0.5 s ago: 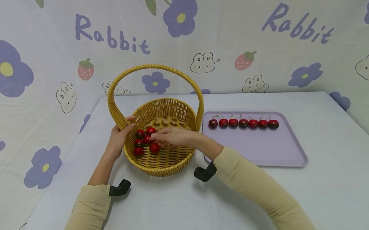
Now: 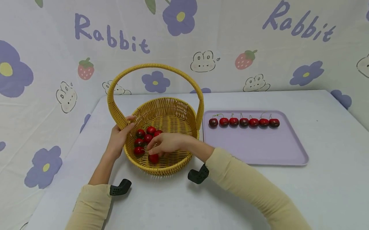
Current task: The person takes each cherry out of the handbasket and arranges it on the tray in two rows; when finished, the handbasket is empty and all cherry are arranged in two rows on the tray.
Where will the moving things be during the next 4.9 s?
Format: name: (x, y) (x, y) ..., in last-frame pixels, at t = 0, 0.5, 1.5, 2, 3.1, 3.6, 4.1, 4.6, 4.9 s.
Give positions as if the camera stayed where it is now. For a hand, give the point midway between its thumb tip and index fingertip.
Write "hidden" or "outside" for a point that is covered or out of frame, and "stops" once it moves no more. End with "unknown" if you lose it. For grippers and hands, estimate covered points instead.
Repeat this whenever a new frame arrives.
red cherry: (153, 158) (152, 162) (157, 138) (171, 135) (220, 137) (217, 137) stops
right hand: (156, 149) (156, 158) (159, 135) (172, 131) (218, 134) stops

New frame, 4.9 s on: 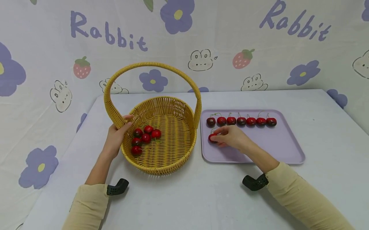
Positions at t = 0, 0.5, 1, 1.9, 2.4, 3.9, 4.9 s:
right hand: (213, 134) (213, 133) (213, 130) (173, 125) (164, 120) (158, 136) (158, 132)

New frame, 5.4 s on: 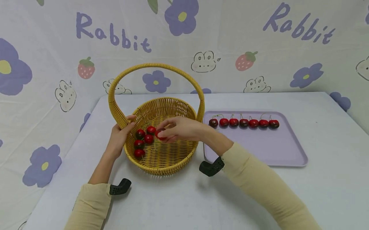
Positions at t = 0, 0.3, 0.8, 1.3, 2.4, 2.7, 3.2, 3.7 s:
red cherry: (161, 135) (168, 134) (190, 135) (215, 134) (230, 138) stops
right hand: (165, 132) (172, 132) (190, 133) (214, 131) (227, 136) stops

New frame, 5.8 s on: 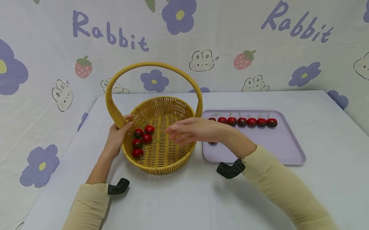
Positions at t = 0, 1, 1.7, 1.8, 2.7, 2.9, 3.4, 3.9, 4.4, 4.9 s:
red cherry: (137, 153) (137, 153) (142, 159) (142, 159) (146, 141) (152, 138) (168, 136) (180, 134) (200, 135) (222, 133)
right hand: (175, 130) (146, 144) (144, 155) (145, 155) (150, 140) (155, 135) (170, 132) (180, 130) (198, 130) (219, 131)

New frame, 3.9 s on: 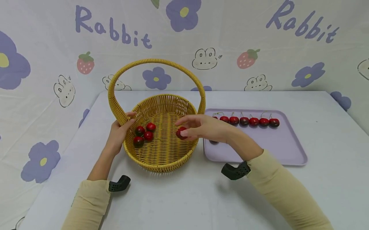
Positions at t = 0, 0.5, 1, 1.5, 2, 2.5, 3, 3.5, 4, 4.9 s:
red cherry: (182, 133) (202, 134) (224, 132) (239, 134) (239, 136) (237, 136) stops
right hand: (183, 129) (200, 129) (221, 130) (237, 131) (236, 133) (234, 133) (233, 133) (236, 131) (236, 123) (188, 125)

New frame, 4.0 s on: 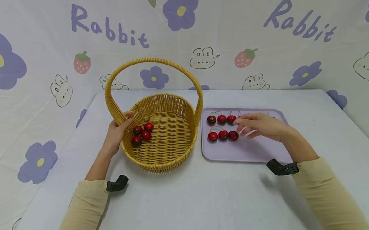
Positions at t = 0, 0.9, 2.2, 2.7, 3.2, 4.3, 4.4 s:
red cherry: (146, 135) (146, 135) (146, 135) (144, 139) (139, 148) (138, 137) (141, 135)
dark red cherry: (136, 141) (136, 141) (136, 141) (136, 146) (141, 157) stops
right hand: (234, 123) (185, 125) (153, 123) (149, 127) (143, 138) (141, 133) (143, 131)

